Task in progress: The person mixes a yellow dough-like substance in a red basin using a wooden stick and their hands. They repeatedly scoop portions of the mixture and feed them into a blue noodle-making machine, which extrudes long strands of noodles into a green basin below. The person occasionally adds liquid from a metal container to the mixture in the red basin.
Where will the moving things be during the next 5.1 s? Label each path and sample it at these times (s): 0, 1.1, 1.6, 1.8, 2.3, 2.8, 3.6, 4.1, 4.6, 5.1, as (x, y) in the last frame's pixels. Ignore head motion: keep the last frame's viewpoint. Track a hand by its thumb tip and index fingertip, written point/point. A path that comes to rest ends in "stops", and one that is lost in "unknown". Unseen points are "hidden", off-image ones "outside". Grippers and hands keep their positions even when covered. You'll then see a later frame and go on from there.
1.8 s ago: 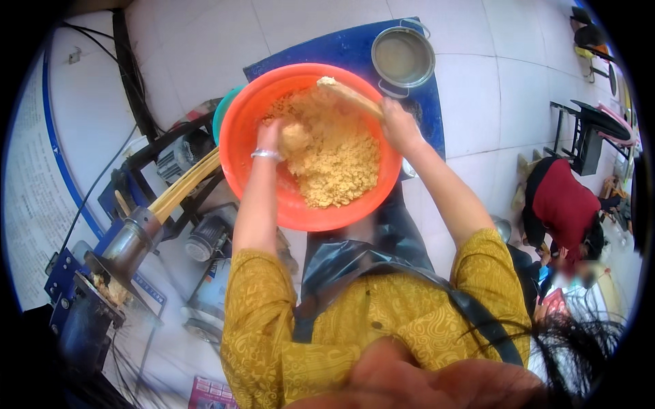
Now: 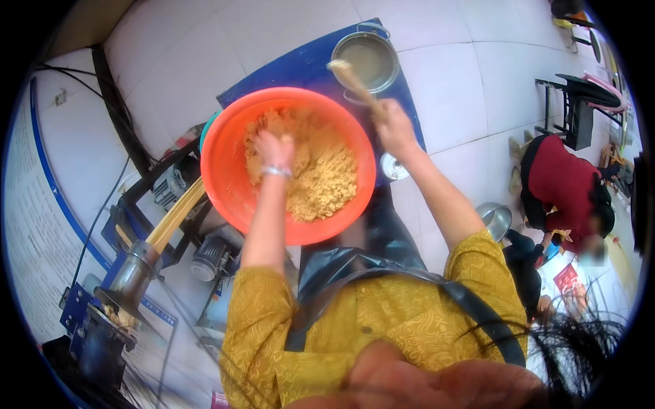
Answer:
wooden stick: (358, 89) (450, 53) (421, 65) (397, 64) (295, 106) (330, 68) (393, 66) (446, 58) (407, 53) (415, 61)
metal pot: (365, 63) (395, 80) (361, 115) (341, 122) (280, 154) (301, 130) (348, 120) (399, 72) (370, 60) (366, 64)
crumbly yellow dough mixture: (305, 166) (311, 163) (309, 160) (308, 161) (310, 181) (314, 158) (310, 161) (317, 168) (308, 165) (309, 170)
left hand: (285, 131)/(264, 129) (301, 149)/(287, 133) (264, 151)/(256, 141) (260, 141)/(248, 133) (285, 137)/(293, 126) (287, 163)/(287, 163) (287, 137)/(278, 134) (309, 112)/(267, 105) (290, 117)/(274, 107) (269, 168)/(272, 164)
right hand: (375, 118)/(379, 107) (430, 89)/(436, 78) (406, 113)/(412, 96) (391, 111)/(396, 98) (325, 140)/(317, 115) (345, 118)/(345, 96) (394, 115)/(400, 97) (424, 85)/(430, 75) (387, 70)/(394, 67) (399, 82)/(408, 84)

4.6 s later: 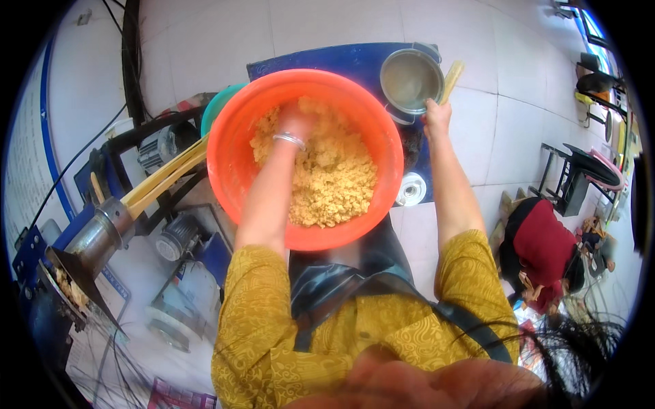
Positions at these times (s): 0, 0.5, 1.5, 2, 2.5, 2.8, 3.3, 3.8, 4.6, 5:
wooden stick: (448, 86) (460, 96) (101, 288) (98, 273) (92, 279) (96, 289) (97, 284) (103, 283) (98, 274) (102, 288)
crumbly yellow dough mixture: (319, 166) (319, 171) (301, 200) stops
yellow dough lump: hidden (280, 160) (303, 174) (289, 184) (295, 162) (298, 166) (310, 177) (323, 153) (301, 186) (300, 171)
left hand: (316, 110)/(302, 95) (278, 157)/(281, 154) (293, 166)/(292, 154) (274, 185)/(289, 167) (298, 168)/(294, 162) (306, 168)/(298, 155) (309, 166)/(309, 160) (316, 140)/(317, 135) (283, 182)/(299, 150) (303, 178)/(296, 156)
right hand: (425, 96)/(431, 95) (439, 111)/(445, 115) (143, 299)/(103, 287) (132, 283)/(95, 266) (111, 288)/(88, 270) (120, 297)/(93, 284) (118, 297)/(97, 281) (138, 294)/(101, 279) (125, 287)/(94, 267) (129, 298)/(98, 280)

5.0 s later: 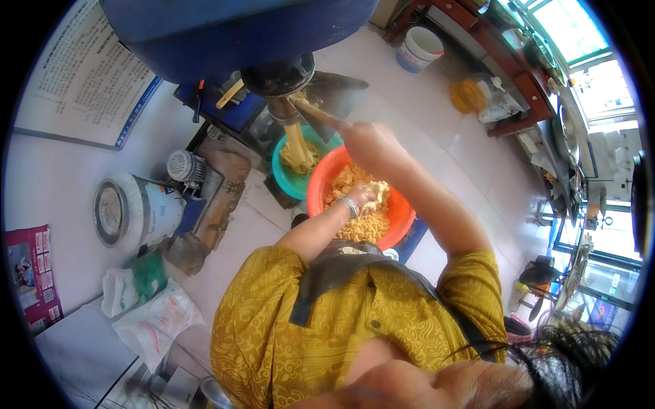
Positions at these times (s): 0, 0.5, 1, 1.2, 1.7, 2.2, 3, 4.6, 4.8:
wooden stick: (321, 117) (329, 106) (397, 94) (400, 95) (374, 96) (342, 96) (353, 106) (347, 85) (351, 108)
yellow dough lump: (376, 194) (376, 198) (352, 141) (306, 98) (319, 90) (306, 90) stops
left hand: (377, 197)/(378, 188) (374, 198)/(371, 185) (352, 137)/(361, 121) (317, 97)/(303, 82) (336, 109)/(320, 83) (342, 117)/(317, 88) (349, 148)/(323, 110) (337, 137)/(315, 101) (331, 138)/(306, 104)
right hand: (355, 142)/(332, 114) (357, 130)/(337, 103) (421, 124)/(410, 104) (423, 124)/(411, 101) (402, 122)/(383, 96) (373, 116)/(354, 97) (387, 125)/(359, 104) (379, 104)/(354, 85) (387, 126)/(359, 102)

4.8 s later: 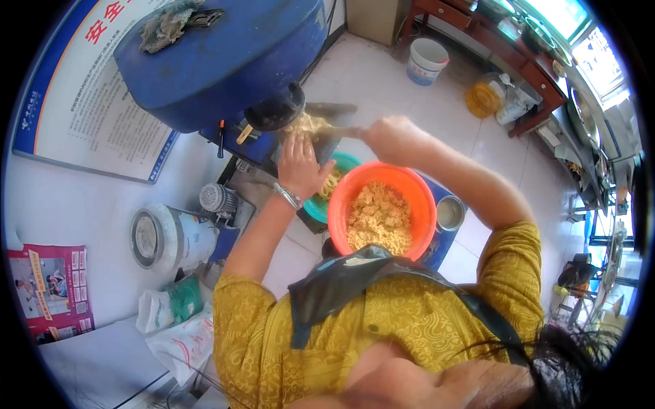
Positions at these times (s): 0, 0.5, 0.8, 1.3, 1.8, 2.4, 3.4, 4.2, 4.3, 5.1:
wooden stick: (343, 132) (335, 128) (336, 124) (329, 121) (342, 121) (330, 138) (326, 126) (332, 135) (329, 134) (319, 129)
left hand: (333, 161)/(306, 134) (337, 158)/(316, 127) (334, 156)/(312, 124) (337, 155)/(317, 125) (332, 158)/(311, 130) (319, 153)/(297, 130) (331, 157)/(307, 134) (334, 160)/(308, 135) (334, 160)/(310, 135) (337, 159)/(320, 130)
right hand: (378, 143)/(350, 125) (356, 142)/(344, 126) (367, 142)/(352, 128) (350, 145)/(339, 123) (363, 143)/(349, 119) (353, 156)/(335, 131) (339, 147)/(332, 127) (365, 158)/(347, 135) (356, 159)/(341, 135) (336, 156)/(330, 136)

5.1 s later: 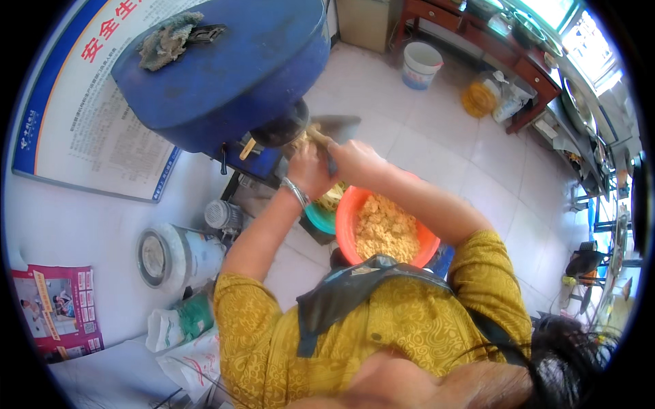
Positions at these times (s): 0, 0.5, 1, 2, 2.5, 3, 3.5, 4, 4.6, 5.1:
wooden stick: (323, 141) (332, 136) (340, 149) (440, 205) (436, 215) (435, 219) (434, 214) (436, 221) (435, 215) (433, 211)
crumbly yellow dough mixture: (386, 228) (386, 228) (386, 228) (387, 241) stops
left hand: (342, 170)/(323, 142) (344, 175)/(324, 149) (341, 172)/(313, 151) (376, 206)/(359, 202) (395, 203)/(386, 193) (414, 218)/(409, 204) (398, 210)/(388, 202) (410, 215)/(406, 207) (402, 224)/(402, 207) (402, 214)/(399, 202)
right hand: (341, 168)/(334, 148) (351, 161)/(339, 135) (370, 164)/(352, 146) (441, 223)/(443, 217) (438, 236)/(442, 225) (435, 236)/(441, 226) (435, 232)/(441, 222) (436, 236)/(442, 226) (434, 231)/(440, 222) (434, 229)/(439, 219)

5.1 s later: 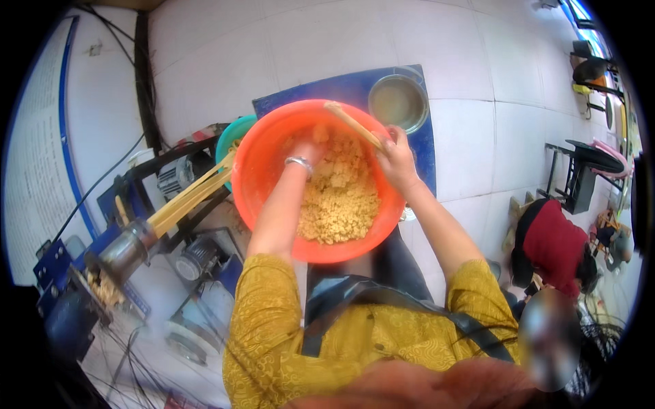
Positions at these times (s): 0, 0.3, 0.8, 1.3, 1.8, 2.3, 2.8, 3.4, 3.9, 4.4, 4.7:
wooden stick: (356, 126) (310, 112) (218, 201) (123, 281) (120, 279) (113, 269) (121, 280) (117, 287) (124, 284) (123, 278) (124, 273)
red plastic basin: (318, 180) (305, 179) (297, 198) stops
crumbly yellow dough mixture: (337, 190) (320, 189) stops
elongated yellow dough lump: hidden (298, 183) (298, 196) (296, 200) (283, 199) (289, 222) (292, 215) (292, 218) (283, 232) (291, 228) (295, 244)
left hand: (324, 144)/(311, 129) (291, 180)/(302, 172) (304, 198)/(309, 185) (303, 208)/(295, 182) (293, 207)/(279, 179) (270, 227)/(289, 200) (298, 225)/(305, 204) (287, 220)/(295, 199) (284, 243)/(292, 213) (298, 234)/(285, 206) (281, 248)/(289, 211)
right hand: (375, 151)/(373, 133) (344, 126)/(338, 112) (277, 220)/(248, 189) (154, 283)/(121, 272) (142, 279)/(115, 262) (132, 274)/(118, 261) (141, 286)/(120, 271) (133, 290)/(116, 281) (143, 287)/(123, 274) (144, 281)/(131, 269) (146, 275)/(122, 262)

